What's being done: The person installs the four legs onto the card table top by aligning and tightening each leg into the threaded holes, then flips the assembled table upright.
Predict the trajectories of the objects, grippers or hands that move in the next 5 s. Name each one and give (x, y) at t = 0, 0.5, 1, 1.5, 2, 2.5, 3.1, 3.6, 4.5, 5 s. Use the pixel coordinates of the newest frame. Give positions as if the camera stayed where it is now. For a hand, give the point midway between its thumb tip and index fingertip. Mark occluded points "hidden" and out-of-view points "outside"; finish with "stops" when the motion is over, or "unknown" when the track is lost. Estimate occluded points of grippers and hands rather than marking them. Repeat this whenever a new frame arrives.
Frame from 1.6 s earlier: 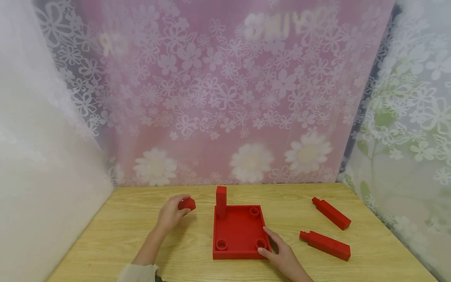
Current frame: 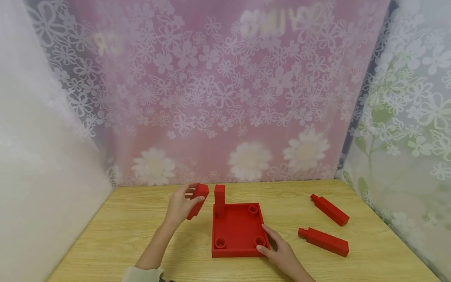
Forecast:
red square table leg: (197, 201) (209, 200) (221, 197) (230, 195) (239, 193) (246, 190) (251, 192) (253, 195) stops
left hand: (207, 190) (217, 189) (229, 186) (239, 184) (246, 182) (252, 179) (255, 181) (257, 185) stops

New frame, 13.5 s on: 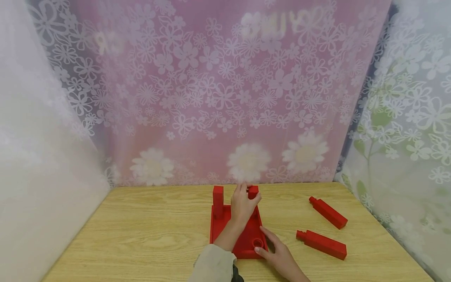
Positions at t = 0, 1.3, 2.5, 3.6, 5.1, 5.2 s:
red square table leg: (323, 244) (323, 244) (323, 244) (321, 240) (266, 226) (263, 225)
left hand: (260, 189) (228, 211) (220, 233) stops

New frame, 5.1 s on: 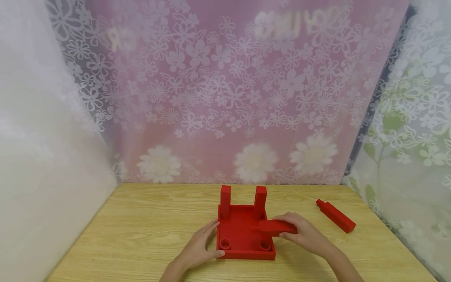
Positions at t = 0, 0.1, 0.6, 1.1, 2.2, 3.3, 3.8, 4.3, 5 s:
red square table leg: (275, 227) (272, 227) (257, 228) (245, 230) (239, 233) (227, 232) (225, 233) stops
right hand: (279, 226) (276, 225) (263, 225) (252, 227) (247, 233) (227, 221) stops

